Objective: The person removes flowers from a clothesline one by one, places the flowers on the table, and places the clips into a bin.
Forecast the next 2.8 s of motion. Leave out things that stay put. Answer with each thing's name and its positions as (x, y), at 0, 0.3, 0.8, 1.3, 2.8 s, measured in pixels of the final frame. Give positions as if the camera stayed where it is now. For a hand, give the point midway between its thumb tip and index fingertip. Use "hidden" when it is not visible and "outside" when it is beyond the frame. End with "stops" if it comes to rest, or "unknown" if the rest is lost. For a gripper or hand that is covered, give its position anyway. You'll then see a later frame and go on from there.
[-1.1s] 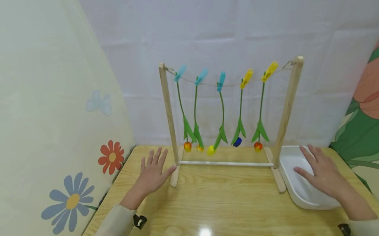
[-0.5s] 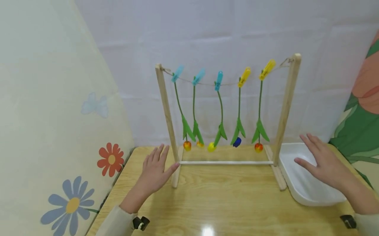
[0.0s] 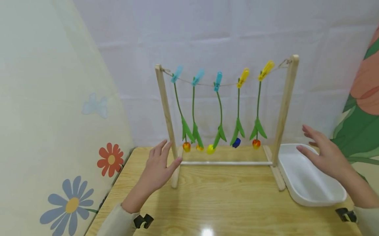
left hand: (165, 148) (169, 143) (181, 137) (189, 133) (225, 120)
right hand: (285, 135) (285, 124) (285, 107) (284, 94) (269, 69)

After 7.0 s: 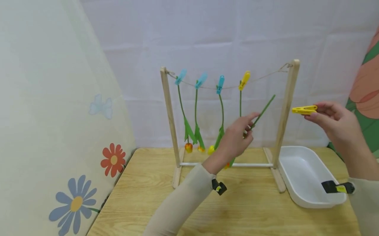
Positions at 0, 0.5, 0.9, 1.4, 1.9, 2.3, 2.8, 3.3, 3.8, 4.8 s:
red and yellow tulip: (248, 131) (237, 138) (224, 152) (221, 158) (219, 165) (217, 169) (217, 173) (216, 175) (215, 176) (214, 179)
yellow clothespin: (304, 110) (305, 131) (305, 143) (306, 152) (305, 156) (304, 159) (300, 162) (299, 165) (299, 167) (287, 169)
left hand: (241, 122) (237, 134) (239, 142) (237, 151) (237, 161) (235, 166) (235, 172) (231, 175) (229, 176) (228, 177)
right hand: (296, 111) (298, 132) (298, 143) (297, 151) (296, 155) (294, 158) (291, 160) (290, 161) (290, 162) (286, 157)

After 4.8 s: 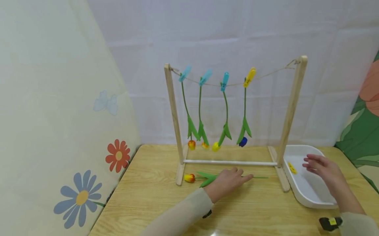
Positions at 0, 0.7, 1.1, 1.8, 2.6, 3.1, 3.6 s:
left hand: (231, 176) (230, 174) (234, 172) (233, 160) (231, 135) (227, 121) (227, 110)
right hand: (291, 157) (286, 145) (282, 136) (274, 121) (266, 98) (262, 89) (259, 81)

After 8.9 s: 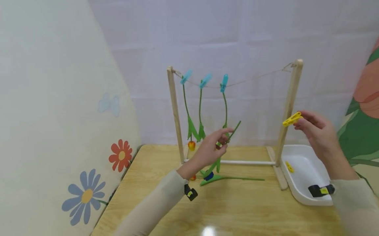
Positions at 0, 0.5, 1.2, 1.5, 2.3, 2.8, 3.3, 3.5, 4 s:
blue tulip: (222, 148) (219, 161) (228, 175) (213, 183) (220, 185) (220, 187) (224, 189) stops
yellow clothespin: (292, 119) (308, 139) (309, 155) (308, 161) (305, 167) (300, 167) stops
left hand: (218, 138) (219, 152) (221, 173) (223, 179) (228, 184) (228, 184) (223, 179) (219, 170) (211, 149)
right hand: (283, 117) (298, 136) (296, 151) (298, 155) (292, 161) (292, 159) (285, 150) (282, 143) (272, 127)

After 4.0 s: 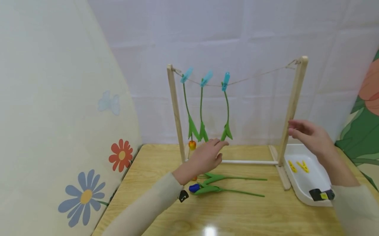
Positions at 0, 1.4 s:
left hand: (213, 149) (210, 107)
right hand: (275, 126) (243, 88)

